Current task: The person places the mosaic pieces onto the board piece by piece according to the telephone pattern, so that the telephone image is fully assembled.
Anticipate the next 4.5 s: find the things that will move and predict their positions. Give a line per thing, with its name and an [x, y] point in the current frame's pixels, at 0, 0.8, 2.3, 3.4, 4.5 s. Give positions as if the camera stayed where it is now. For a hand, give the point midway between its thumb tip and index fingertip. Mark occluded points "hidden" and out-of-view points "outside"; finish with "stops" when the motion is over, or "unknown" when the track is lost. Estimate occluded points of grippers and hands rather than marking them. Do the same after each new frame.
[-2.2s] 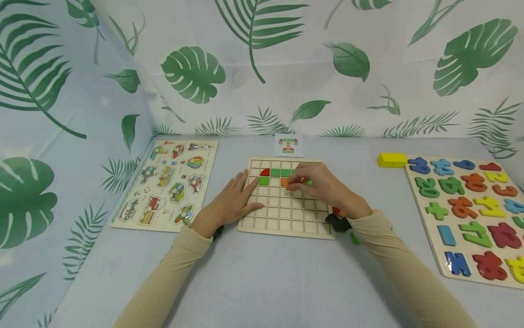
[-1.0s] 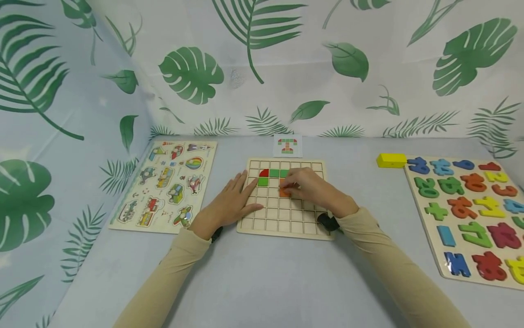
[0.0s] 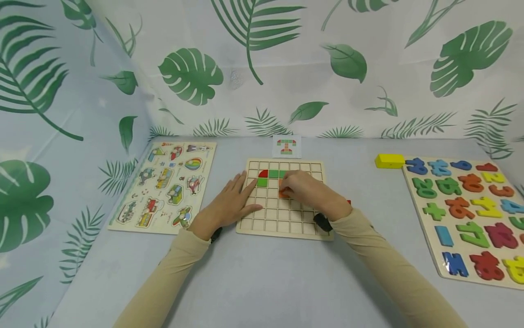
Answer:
right hand: [290, 193] [314, 191] [350, 219] [348, 218] [350, 213]

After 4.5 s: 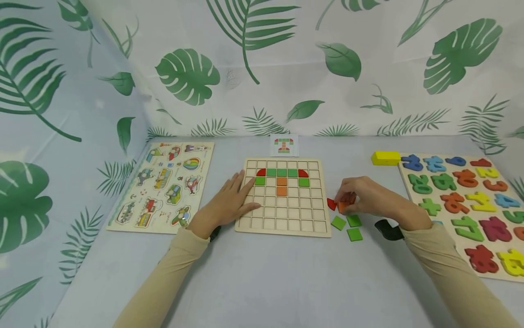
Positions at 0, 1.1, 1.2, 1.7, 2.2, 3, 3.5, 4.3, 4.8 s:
orange square tile: [342, 207] [323, 190] [316, 187] [289, 188] [283, 198] stops
right hand: [347, 210] [328, 191] [322, 187] [296, 187] [290, 197] [288, 200] [288, 201] [289, 201] [303, 200]

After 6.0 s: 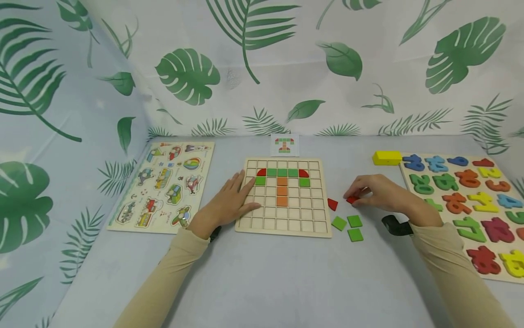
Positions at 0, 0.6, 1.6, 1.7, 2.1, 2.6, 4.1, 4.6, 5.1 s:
red quarter-circle tile: [351, 199] [354, 199] [347, 195] [339, 193] [316, 187] [297, 196] [293, 203] stops
right hand: [356, 203] [360, 202] [352, 200] [347, 197] [324, 191] [305, 200] [297, 201] [298, 201] [313, 199]

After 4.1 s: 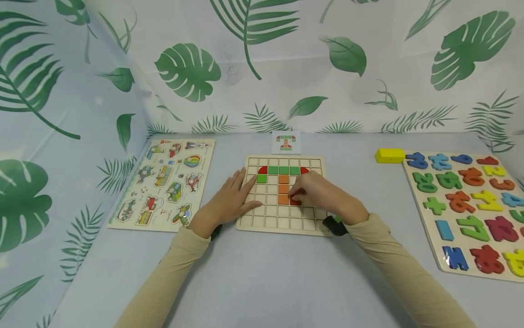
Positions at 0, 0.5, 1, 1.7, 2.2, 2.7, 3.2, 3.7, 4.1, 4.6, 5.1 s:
red quarter-circle tile: [335, 204] [335, 204] [335, 204] [334, 201] [334, 201] [336, 202] [341, 200] [319, 193] [289, 193] [271, 196] [271, 199]
right hand: [299, 199] [299, 199] [315, 198] [338, 202] [337, 202] [342, 204] [346, 206] [325, 196] [296, 195] [280, 195] [279, 198]

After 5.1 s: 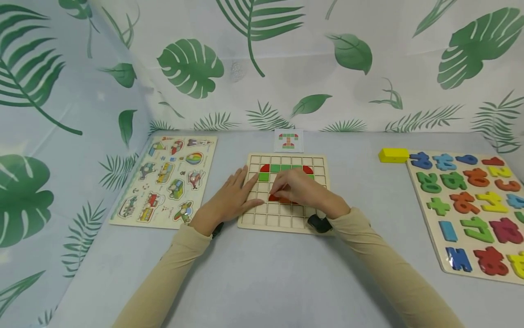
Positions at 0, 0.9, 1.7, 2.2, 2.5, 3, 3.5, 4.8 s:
green square tile: [359, 220] [359, 220] [359, 220] [359, 220] [359, 220] [359, 220] [359, 218] [331, 199]
right hand: [281, 197] [280, 198] [280, 199] [290, 202] [319, 197] [357, 215] [364, 221] [339, 201]

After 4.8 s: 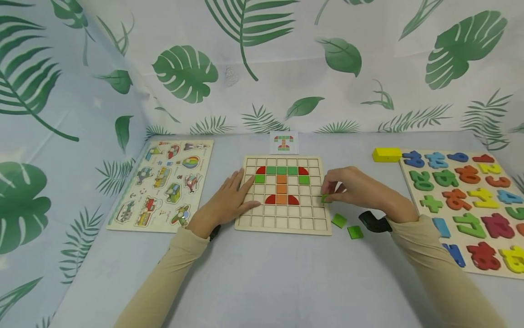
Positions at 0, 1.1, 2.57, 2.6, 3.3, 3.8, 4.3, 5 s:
green square tile: [326, 199] [269, 208] stops
right hand: [333, 200] [276, 206] [275, 209] [275, 209] [276, 210] [277, 211] [319, 208] [343, 223]

